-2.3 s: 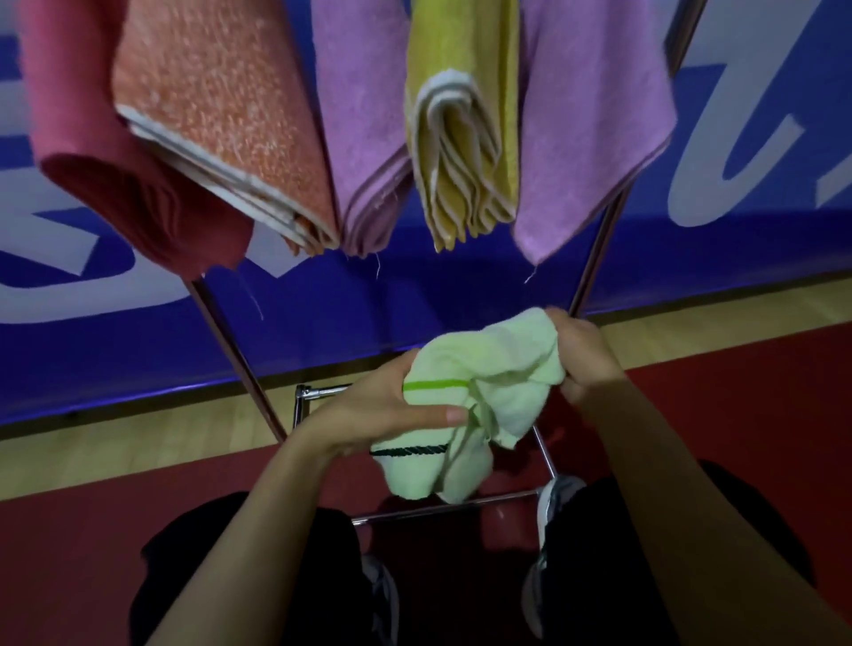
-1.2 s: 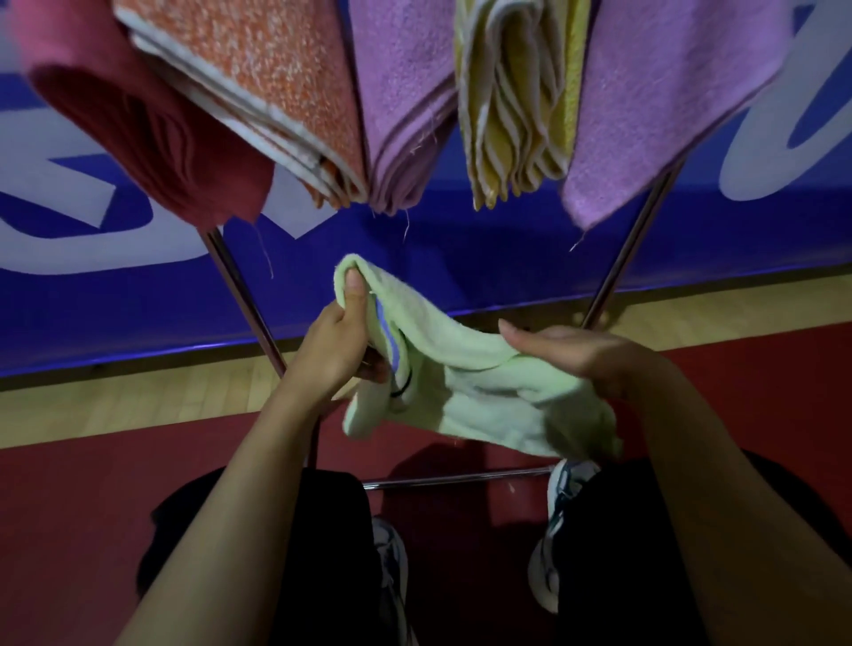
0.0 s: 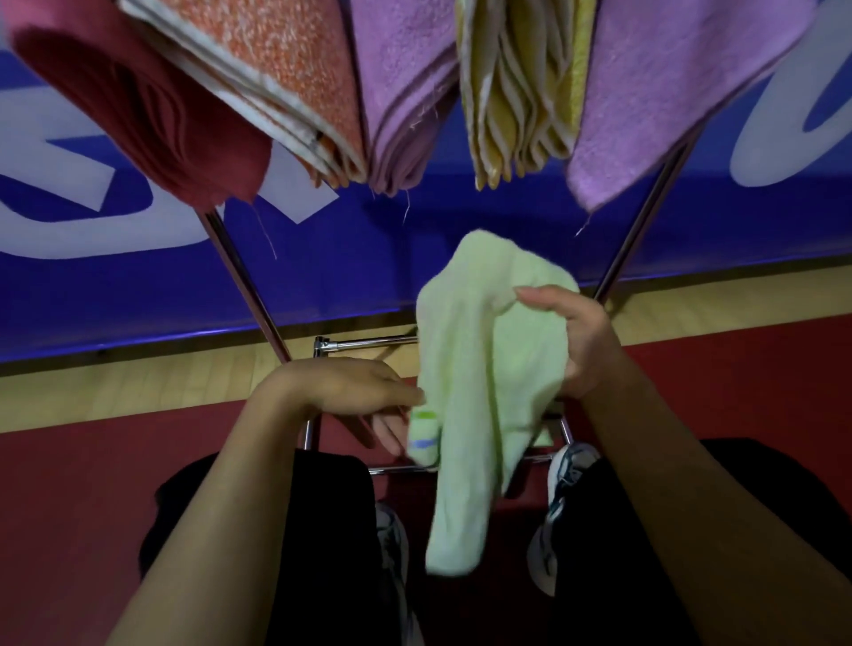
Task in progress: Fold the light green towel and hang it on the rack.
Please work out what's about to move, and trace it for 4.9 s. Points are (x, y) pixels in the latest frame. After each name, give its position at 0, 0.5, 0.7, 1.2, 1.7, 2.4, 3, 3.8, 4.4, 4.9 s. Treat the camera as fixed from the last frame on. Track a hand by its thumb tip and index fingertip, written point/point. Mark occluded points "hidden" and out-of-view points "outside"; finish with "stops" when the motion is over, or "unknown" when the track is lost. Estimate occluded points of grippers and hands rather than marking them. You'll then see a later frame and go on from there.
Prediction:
light green striped towel: (482, 373) (500, 359) (488, 396) (451, 345) (452, 342) (461, 330) (473, 334) (464, 330) (473, 359) (489, 399)
left hand: (424, 395)/(415, 430) (437, 341)/(455, 331) (422, 288)/(447, 315) (340, 250)/(352, 279) (309, 251)/(332, 276) (305, 245)/(315, 253) (320, 253)/(324, 264) (299, 245)/(291, 257) (335, 255)/(326, 266) (480, 287)/(480, 288)
right hand: (516, 297)/(493, 296) (528, 280)/(488, 279) (527, 293)/(489, 297) (545, 287)/(532, 301) (599, 261)/(575, 256) (611, 280)/(597, 277) (632, 260)/(636, 259) (629, 262)/(619, 280) (611, 267)/(614, 295) (487, 293)/(495, 277)

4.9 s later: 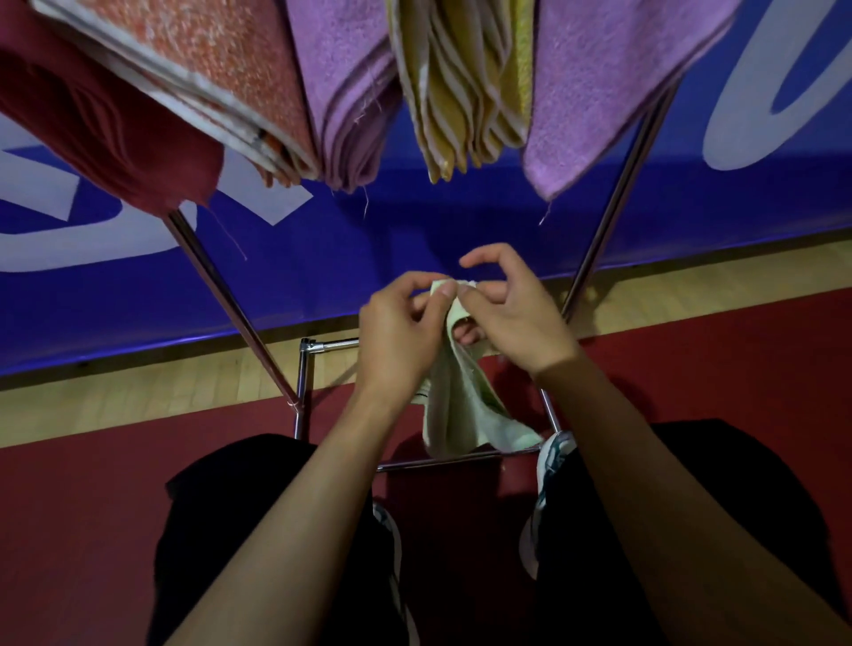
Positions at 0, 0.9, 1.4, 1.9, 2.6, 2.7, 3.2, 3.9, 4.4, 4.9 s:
light green striped towel: (462, 393) (457, 386) (449, 403) (470, 381) (481, 390) (487, 388) (487, 385) (514, 356) (534, 359) (518, 364)
left hand: (447, 281)/(449, 282) (457, 296)/(448, 307) (458, 302)/(449, 310) (469, 322)/(462, 313) (457, 324)/(444, 319) (461, 325)/(449, 320) (462, 324)/(449, 326) (469, 403)/(436, 407) (439, 448)/(413, 444) (388, 419)/(386, 399)
right hand: (456, 286)/(464, 270) (452, 300)/(463, 300) (467, 317)/(467, 311) (467, 315)/(462, 317) (465, 298)/(476, 316) (467, 297)/(476, 315) (460, 307)/(476, 317) (512, 265)/(519, 282) (573, 250)/(572, 265) (548, 263)/(550, 281)

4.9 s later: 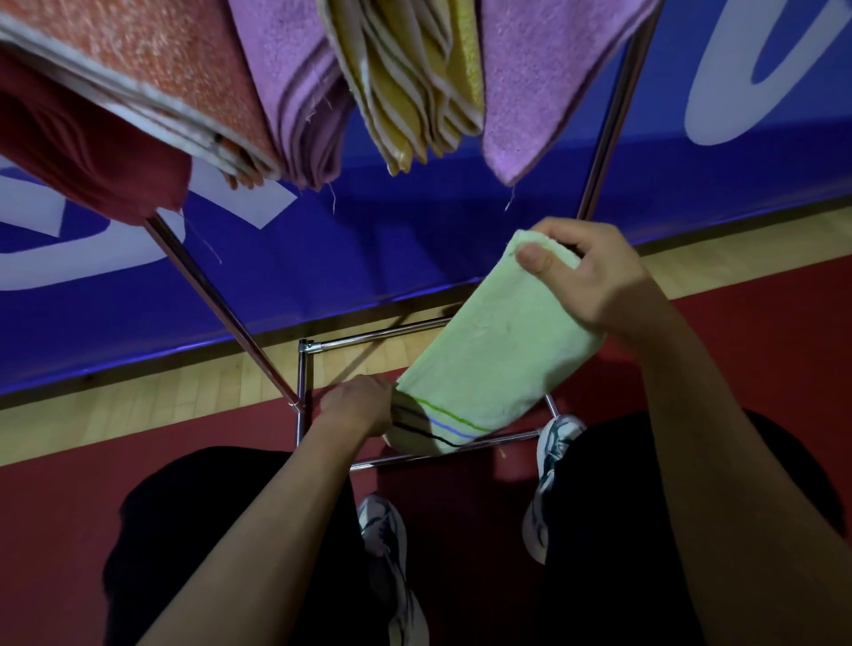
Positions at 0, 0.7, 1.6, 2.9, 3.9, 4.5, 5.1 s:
light green striped towel: (499, 349) (509, 360) (464, 389) (454, 346) (461, 357) (441, 395) (421, 350)
left hand: (380, 411)/(378, 392) (475, 417)/(456, 328) (401, 341)/(447, 326) (416, 338)/(415, 311) (467, 326)/(447, 283) (457, 318)/(459, 273) (355, 255)/(374, 263)
right hand: (515, 247)/(518, 264) (458, 290)/(465, 300) (526, 253)/(509, 310) (486, 319)/(477, 295) (447, 283)/(426, 325) (449, 287)/(424, 306) (451, 390)/(465, 385)

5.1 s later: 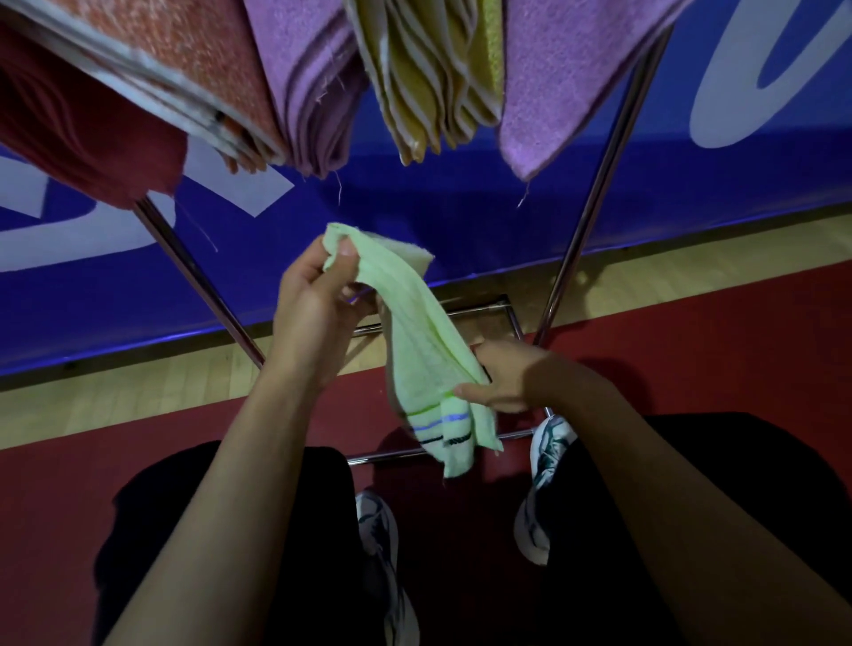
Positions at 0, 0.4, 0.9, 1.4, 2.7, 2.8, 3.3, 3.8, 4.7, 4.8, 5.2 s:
light green striped towel: (423, 349) (413, 366) (480, 370) (446, 371) (474, 399) (467, 391) (464, 395) (449, 393) stops
left hand: (360, 248)/(379, 257) (296, 263)/(291, 266) (489, 430)/(466, 322) (445, 326)/(445, 303) (448, 331)/(476, 311) (447, 335)/(475, 314) (450, 326)/(474, 318) (426, 301)/(435, 315) (441, 321)/(468, 336) (441, 323)/(468, 333) (438, 314)/(446, 340)
right hand: (453, 390)/(466, 384) (449, 346)/(461, 371) (461, 323)/(453, 336) (472, 317)/(450, 296) (471, 310)/(467, 291) (474, 310)/(466, 304) (467, 312)/(471, 307) (498, 342)/(491, 332) (448, 337)/(445, 311) (446, 336)/(447, 313) (449, 335)/(455, 315)

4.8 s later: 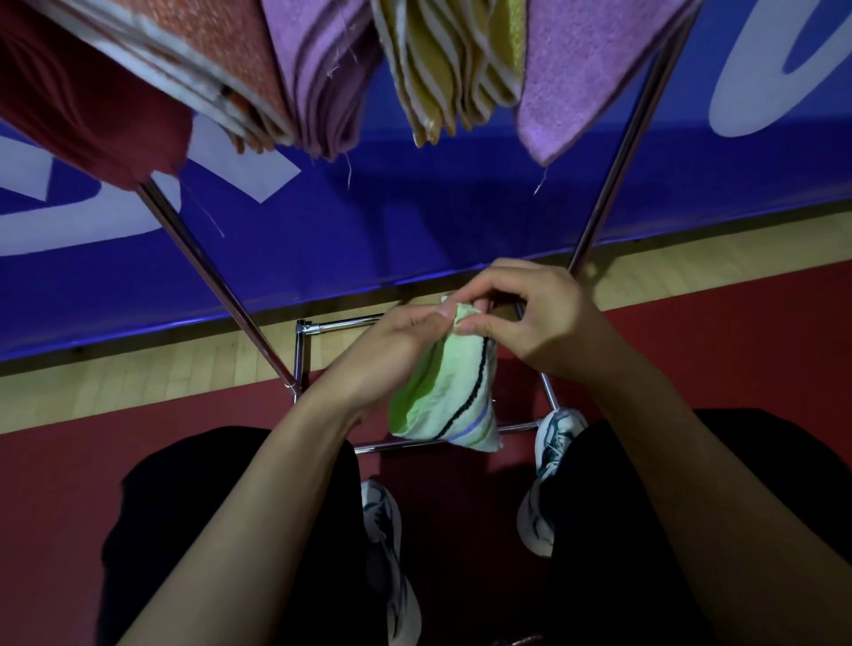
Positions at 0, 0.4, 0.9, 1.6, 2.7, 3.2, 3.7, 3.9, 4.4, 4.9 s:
light green striped towel: (453, 382) (453, 384) (451, 378) (474, 354) (500, 347) (516, 345) (494, 364) (493, 355) (492, 370) (494, 347)
left hand: (451, 313)/(478, 323) (449, 303)/(456, 331) (452, 308)/(470, 324) (453, 387)/(470, 362) (441, 369)/(444, 366) (456, 331)/(474, 312) (450, 394)/(442, 396) (443, 376)/(430, 379) (447, 335)/(434, 354) (436, 351)/(420, 351)
right hand: (456, 326)/(457, 303) (459, 325)/(465, 305) (458, 316)/(461, 295) (498, 286)/(491, 277) (523, 287)/(520, 276) (526, 286)/(522, 274) (506, 304)/(503, 292) (519, 306)/(521, 293) (526, 311)/(533, 297) (533, 297)/(547, 282)

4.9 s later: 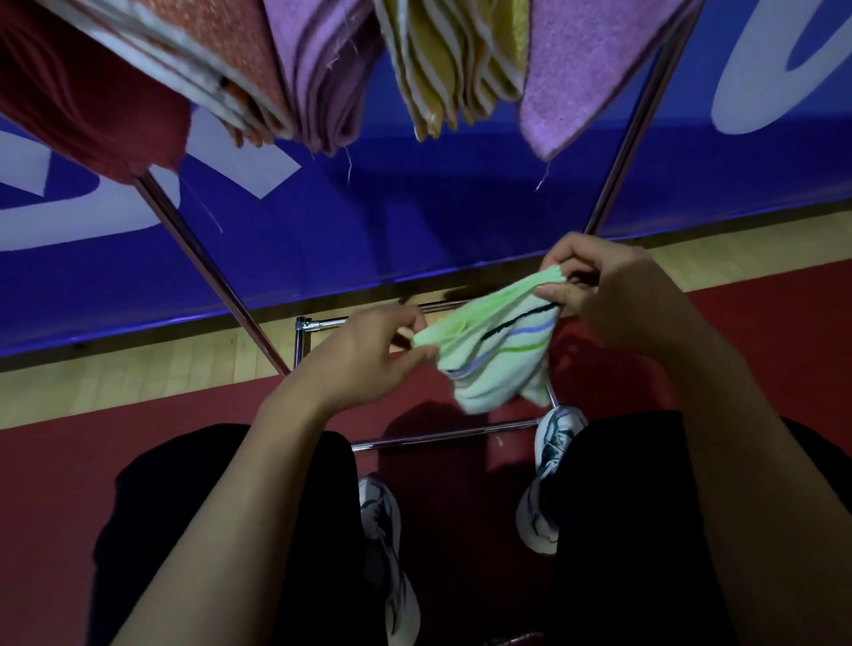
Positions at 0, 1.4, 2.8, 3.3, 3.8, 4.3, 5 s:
light green striped towel: (495, 344) (493, 367) (475, 384) (477, 361) (463, 403) (459, 351) (462, 351)
left hand: (436, 348)/(421, 347) (440, 340)/(410, 355) (412, 340)/(383, 358) (387, 355)/(375, 330) (389, 386)/(406, 375) (390, 345)/(428, 344) (370, 312)/(403, 296)
right hand: (534, 293)/(549, 278) (517, 322)/(525, 306) (498, 355)/(516, 338) (521, 335)/(526, 320) (507, 352)/(518, 337) (516, 302)/(531, 293) (516, 300)/(506, 292)

